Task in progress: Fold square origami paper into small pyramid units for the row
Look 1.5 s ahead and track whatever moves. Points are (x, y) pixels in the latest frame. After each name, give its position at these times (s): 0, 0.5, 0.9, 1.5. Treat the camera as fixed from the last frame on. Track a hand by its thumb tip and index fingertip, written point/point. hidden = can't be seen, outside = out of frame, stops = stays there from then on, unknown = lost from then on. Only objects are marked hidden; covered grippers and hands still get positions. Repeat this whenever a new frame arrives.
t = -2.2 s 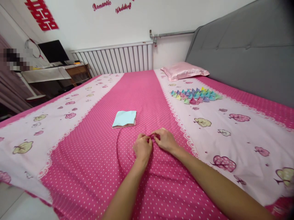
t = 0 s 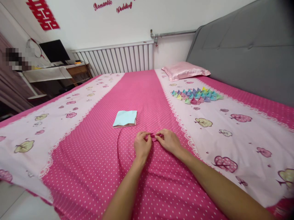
dark pink origami unit: (153, 136) (154, 137) (156, 127) (187, 105)
left hand: (148, 135)/(150, 133) (141, 133)/(143, 130) (140, 132)/(141, 129) (145, 132)/(143, 128)
right hand: (156, 135)/(156, 136) (162, 136)/(157, 135) (161, 130)/(158, 130) (193, 107)/(189, 107)

